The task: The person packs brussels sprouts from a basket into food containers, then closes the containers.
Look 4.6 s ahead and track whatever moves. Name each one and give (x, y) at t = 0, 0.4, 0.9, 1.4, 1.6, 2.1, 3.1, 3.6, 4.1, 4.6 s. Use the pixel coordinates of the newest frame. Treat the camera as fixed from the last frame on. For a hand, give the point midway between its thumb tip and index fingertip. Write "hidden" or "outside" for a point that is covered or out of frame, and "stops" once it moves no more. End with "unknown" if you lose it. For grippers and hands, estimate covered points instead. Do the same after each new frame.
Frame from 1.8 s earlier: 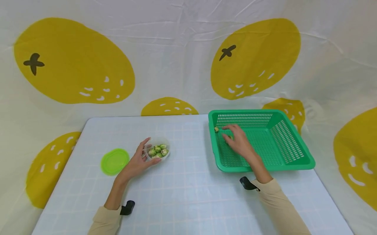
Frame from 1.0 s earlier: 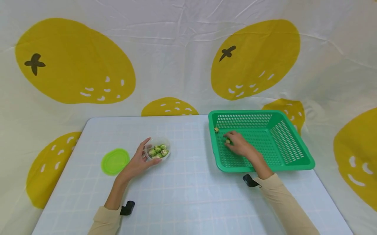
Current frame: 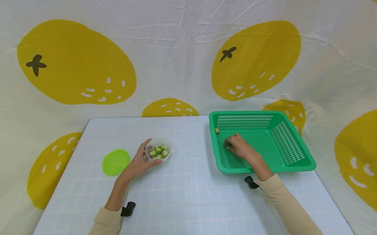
brussels sprout: (229, 146) (229, 146) (227, 143) (225, 139) (225, 136) (222, 132) (200, 131) (190, 133) (180, 135) (172, 138)
right hand: (226, 149) (226, 149) (225, 146) (223, 141) (223, 138) (219, 132) (197, 132) (187, 133) (177, 136) (169, 139)

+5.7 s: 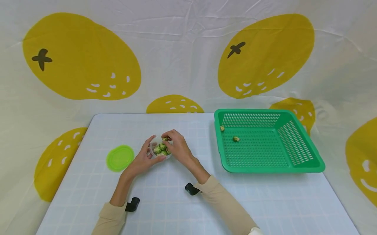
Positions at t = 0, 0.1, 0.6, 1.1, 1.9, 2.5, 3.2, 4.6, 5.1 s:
right hand: (161, 141) (160, 141) (158, 142) (157, 143) (158, 142) (160, 143) (167, 142) (195, 129) (210, 127)

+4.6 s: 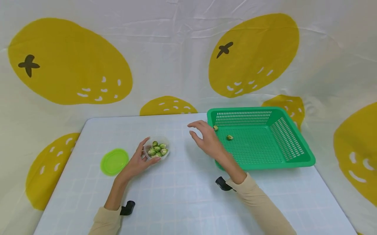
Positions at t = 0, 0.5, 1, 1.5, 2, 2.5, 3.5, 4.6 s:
right hand: (188, 130) (203, 127) (215, 125) (223, 126) (226, 130) (226, 137) (228, 141) (225, 136)

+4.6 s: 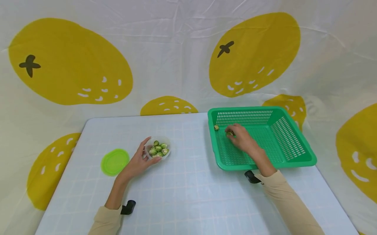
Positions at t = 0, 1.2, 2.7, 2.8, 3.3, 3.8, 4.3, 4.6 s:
brussels sprout: (229, 133) (218, 122) (185, 127) (183, 128) (174, 132) (166, 137) (163, 141) (162, 142)
right hand: (226, 136) (214, 124) (181, 129) (178, 130) (170, 134) (161, 138) (158, 143) (158, 145)

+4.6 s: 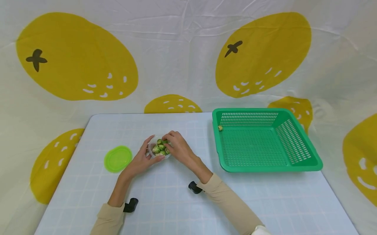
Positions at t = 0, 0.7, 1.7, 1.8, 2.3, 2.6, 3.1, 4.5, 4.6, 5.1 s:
right hand: (162, 143) (162, 144) (165, 145) (165, 144) (172, 137) (177, 131) (188, 121) (219, 115) (220, 116) (221, 122)

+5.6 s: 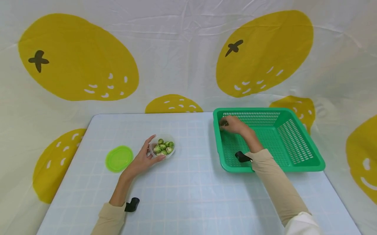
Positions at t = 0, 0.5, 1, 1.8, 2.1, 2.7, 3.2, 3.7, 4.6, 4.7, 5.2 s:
small pale brussels sprout: (221, 127) (222, 128) (223, 134) (224, 130) (224, 128) (222, 125) (216, 124) (204, 126) (184, 132) (182, 133) (174, 137)
right hand: (220, 126) (220, 130) (222, 134) (222, 129) (223, 128) (220, 125) (215, 124) (203, 126) (181, 133) (180, 133) (171, 139)

